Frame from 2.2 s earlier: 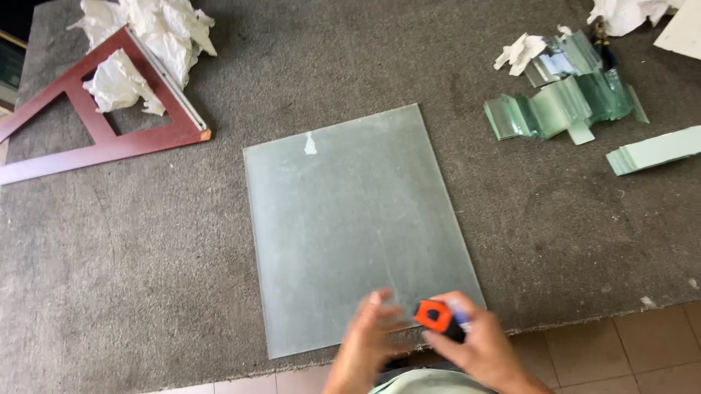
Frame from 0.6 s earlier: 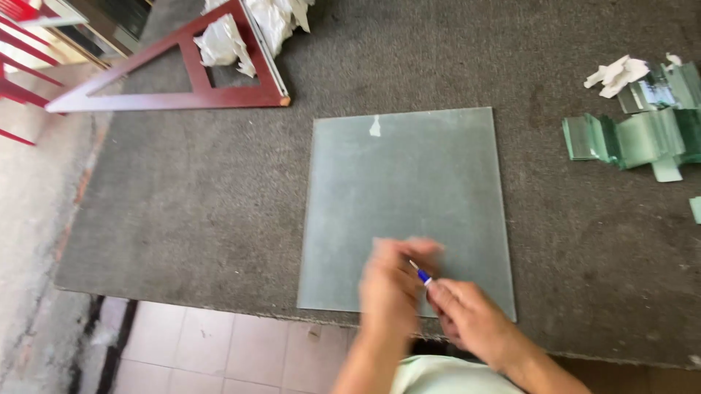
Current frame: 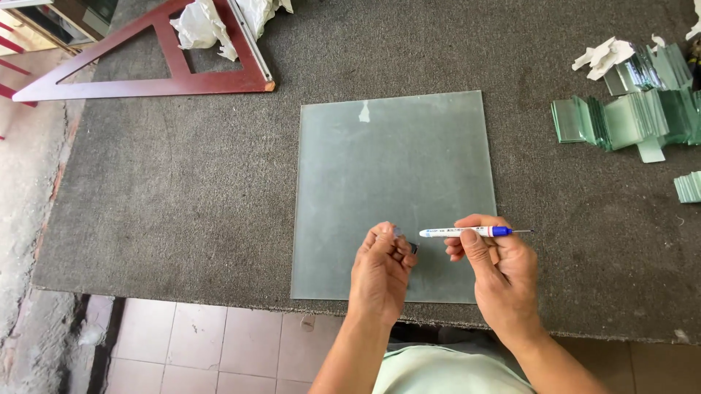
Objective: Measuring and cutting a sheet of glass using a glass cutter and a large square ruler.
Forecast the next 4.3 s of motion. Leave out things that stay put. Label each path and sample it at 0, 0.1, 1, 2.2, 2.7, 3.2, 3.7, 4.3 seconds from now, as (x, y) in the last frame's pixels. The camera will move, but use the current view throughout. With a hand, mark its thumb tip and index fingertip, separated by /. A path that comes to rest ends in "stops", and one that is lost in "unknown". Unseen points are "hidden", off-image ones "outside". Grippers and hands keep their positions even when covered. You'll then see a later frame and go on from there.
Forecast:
black and orange tape measure: (410, 247) (410, 247) (405, 264) (378, 302) (371, 289) stops
white and blue marker pen: (469, 232) (467, 234) (550, 301) (567, 309) (560, 324) (504, 329) (494, 323) (528, 331)
left hand: (386, 226)/(389, 228) (388, 228)/(395, 230) (415, 281)/(408, 246) (397, 303)/(377, 299) (394, 295)/(370, 284) stops
right hand: (464, 238)/(453, 228) (461, 239)/(453, 230) (549, 298)/(539, 282) (527, 313)/(546, 308) (551, 320)/(547, 295) (477, 314)/(478, 308) (469, 308)/(471, 303) (503, 312)/(505, 309)

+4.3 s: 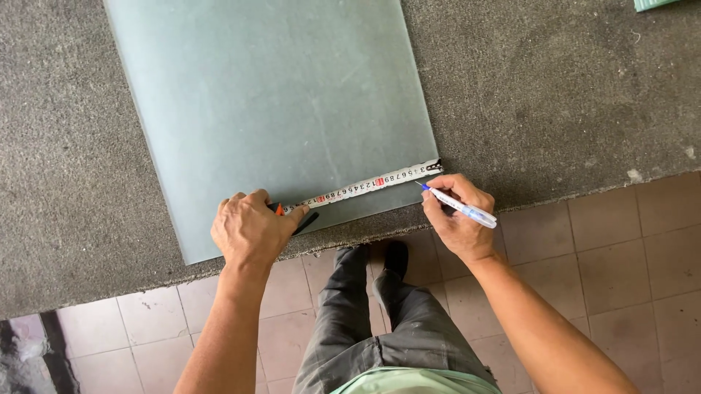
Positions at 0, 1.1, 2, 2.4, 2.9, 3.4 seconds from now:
black and orange tape measure: (273, 210) (272, 207) outside outside stops
white and blue marker pen: (458, 205) (463, 200) (455, 11) outside outside outside
left hand: (304, 210)/(269, 210) (304, 208)/(270, 212) outside/(216, 5) outside outside outside
right hand: (428, 191)/(430, 187) (430, 192)/(430, 188) (416, 5)/outside outside outside outside

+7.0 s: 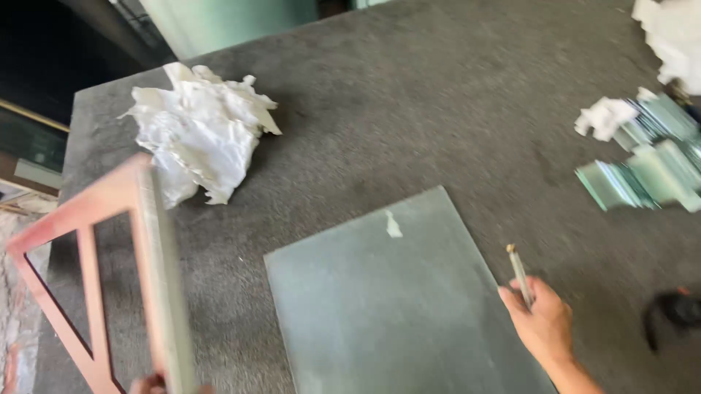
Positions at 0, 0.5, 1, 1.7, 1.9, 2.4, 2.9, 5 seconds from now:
large red triangular square ruler: hidden outside (391, 387) (399, 382) (401, 378) (402, 372) (406, 380) hidden
brass-tipped glass cutter: (520, 276) outside outside outside outside outside outside outside
right hand: (505, 295)/(514, 290) outside outside outside outside outside outside outside

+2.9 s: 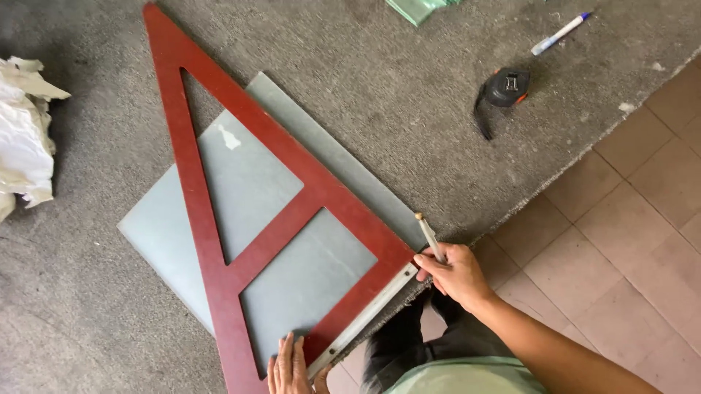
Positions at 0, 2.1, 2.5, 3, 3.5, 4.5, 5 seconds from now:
large red triangular square ruler: (274, 240) hidden hidden hidden hidden (259, 253) (259, 253)
brass-tipped glass cutter: (430, 239) outside outside outside outside outside outside
left hand: (332, 360)/(301, 338) outside outside outside outside unknown
right hand: (420, 259)/(420, 261) outside outside outside outside unknown

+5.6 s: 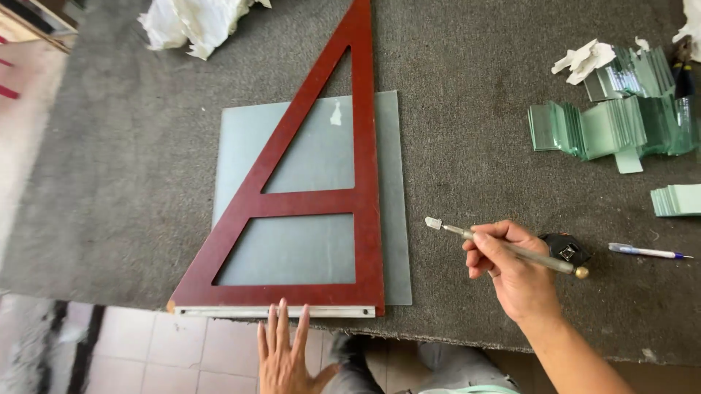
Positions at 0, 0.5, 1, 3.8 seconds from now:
large red triangular square ruler: (307, 202) (329, 215) (330, 224) (197, 186)
brass-tipped glass cutter: (508, 247) (406, 177) (389, 100) hidden
left hand: (342, 367)/(304, 310) (307, 288)/(321, 261) (313, 283)/(322, 270) (196, 264)/(182, 248)
right hand: (476, 240)/(471, 237) (390, 161)/(390, 160) (376, 99)/(379, 104) unknown

